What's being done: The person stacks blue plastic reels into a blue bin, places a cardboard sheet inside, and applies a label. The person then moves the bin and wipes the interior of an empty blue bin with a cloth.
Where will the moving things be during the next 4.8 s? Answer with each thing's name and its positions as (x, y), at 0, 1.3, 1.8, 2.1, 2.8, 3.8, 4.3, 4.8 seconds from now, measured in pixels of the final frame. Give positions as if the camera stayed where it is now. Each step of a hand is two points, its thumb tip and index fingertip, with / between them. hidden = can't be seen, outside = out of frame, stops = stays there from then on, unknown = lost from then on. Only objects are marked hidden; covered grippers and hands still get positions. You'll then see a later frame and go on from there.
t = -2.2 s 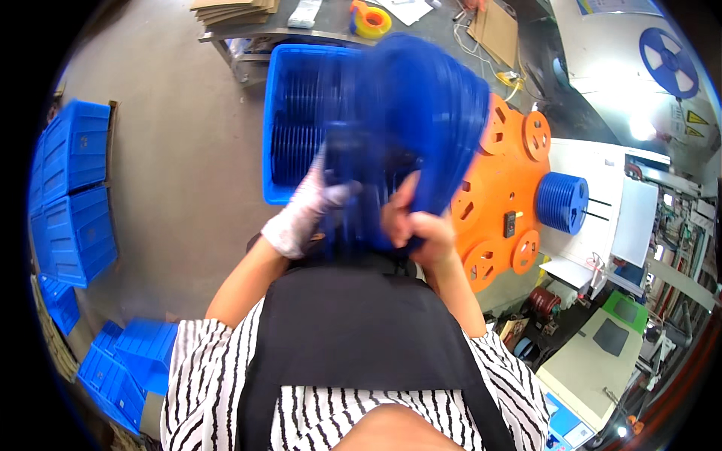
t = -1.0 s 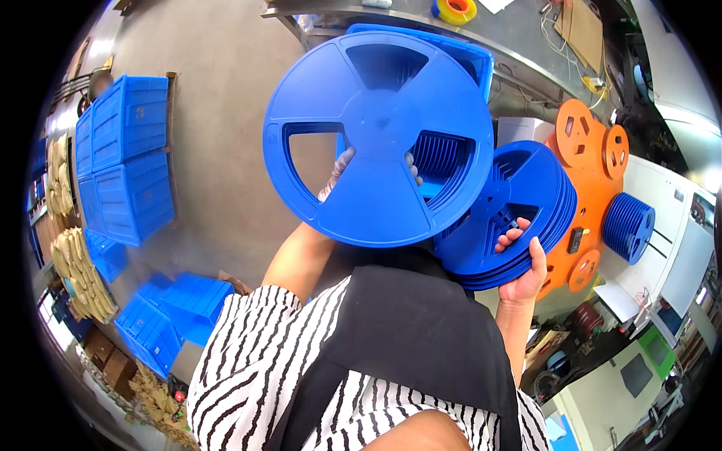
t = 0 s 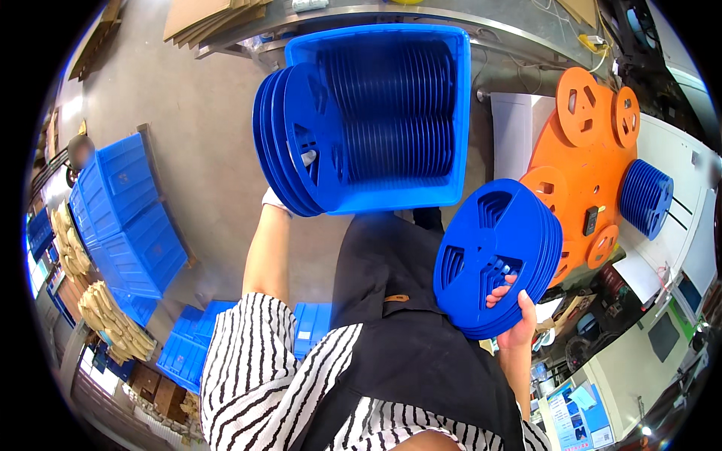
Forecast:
thick stack of blue reels: (498, 258) (484, 250) (497, 244) (497, 249) (554, 304) (540, 212) stops
small stack of blue reels: (300, 140) (309, 116) hidden hidden hidden hidden hidden hidden
single blue reel: hidden hidden hidden hidden (491, 236) (349, 214) (316, 237) (301, 139)
left hand: (306, 141)/(309, 134) (285, 126)/(295, 127) (299, 213)/(303, 211) (313, 187)/(305, 166) (482, 269)/(471, 213) (347, 230)/(377, 205) (328, 252)/(336, 230) (308, 152)/(307, 141)
right hand: (524, 291)/(510, 277) (510, 293)/(496, 278) (577, 315)/(546, 298) (585, 336)/(562, 328) (561, 333)/(545, 311) (503, 228)/(526, 218) (344, 129)/(331, 103) (335, 116)/(323, 93)

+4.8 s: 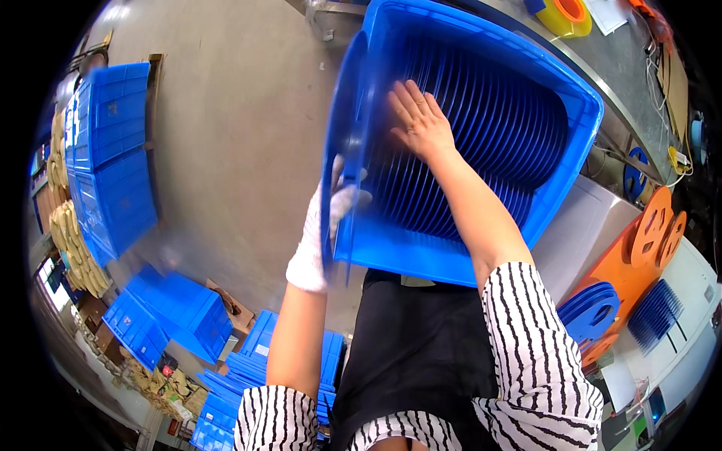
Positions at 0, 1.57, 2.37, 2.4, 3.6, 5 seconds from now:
left hand: (356, 189)/(354, 162) (339, 266)/(339, 246) (233, 192)/(238, 160) (224, 165)/(228, 136) unknown
right hand: (395, 130)/(392, 92) (434, 326)/(452, 307) (390, 272)/(404, 259) (386, 251)/(399, 237) outside (408, 269)/(415, 276)

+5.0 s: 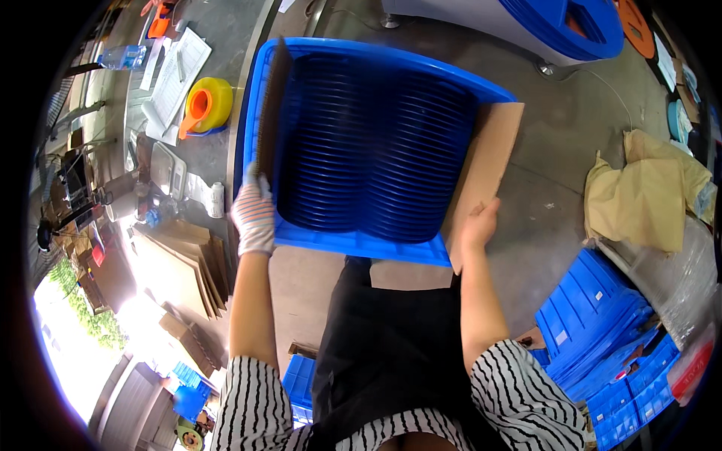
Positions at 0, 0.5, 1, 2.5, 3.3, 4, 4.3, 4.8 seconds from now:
blue plastic bin: (375, 152) (375, 152) (375, 152) (424, 186) (417, 190) stops
brown cardboard sheet: (272, 118) (275, 110) (275, 115) (346, 153) (346, 153) hidden hidden hidden
brown cardboard sheet: (483, 180) (478, 177) (464, 167) (491, 237) stops
left hand: (261, 179)/(254, 162) (273, 127)/(265, 119) (277, 120)/(270, 114) (327, 151)/(315, 141) (331, 151)/(319, 142) stops
right hand: (481, 205)/(493, 197) (488, 177)/(498, 176) (465, 156)/(477, 157) (503, 163)/(491, 157) (477, 168)/(480, 171) (472, 181)/(474, 181) (466, 187)/(468, 189) (462, 195)/(463, 196)

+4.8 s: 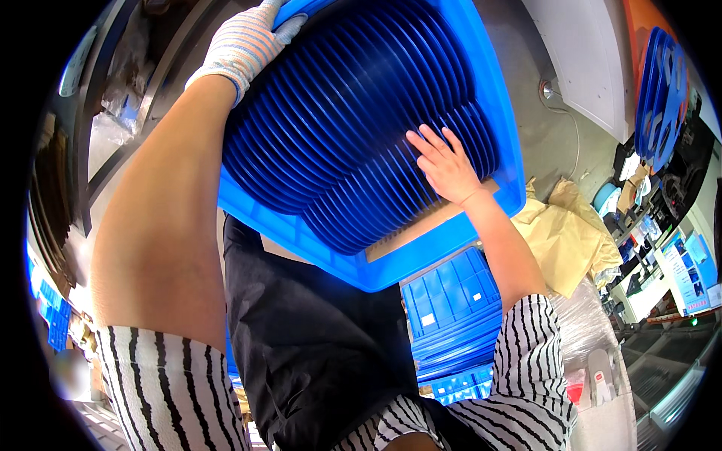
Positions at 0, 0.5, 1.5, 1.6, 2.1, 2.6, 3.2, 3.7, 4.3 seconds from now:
right hand: (425, 165)/(425, 166) (414, 172)/(417, 172) (391, 184)/(394, 189) (390, 186)/(394, 189) (379, 196)/(383, 199) (368, 204)/(370, 205) (357, 210)/(362, 211) (348, 217)/(353, 220) (338, 228)/(344, 226)

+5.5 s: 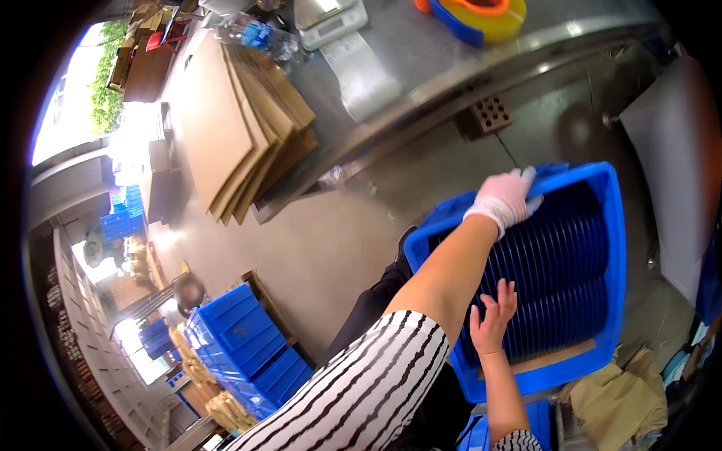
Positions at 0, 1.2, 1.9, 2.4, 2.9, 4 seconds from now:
left hand: (533, 197)/(522, 179) (380, 104)/(360, 79) (387, 105)/(366, 84) (390, 106)/(371, 86) (389, 105)/(372, 86) (388, 100)/(370, 79)
right hand: (473, 308)/(481, 298) (368, 59)/(374, 45) (369, 55)/(367, 46) stops

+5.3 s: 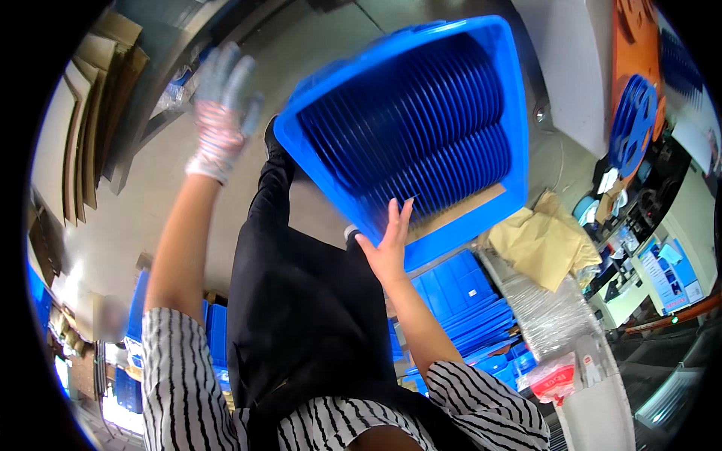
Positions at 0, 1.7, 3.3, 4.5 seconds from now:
blue plastic bin: (412, 138) (393, 182) (405, 194) (411, 199)
small white label: (407, 204) hidden (409, 139) hidden
left hand: (253, 91)/(250, 56) (384, 329)/(388, 325) (406, 133)/(407, 130) (388, 177)/(379, 153)
right hand: (360, 234)/(396, 198) (459, 256)/(457, 237) (458, 127)/(476, 107) (444, 123)/(470, 104)

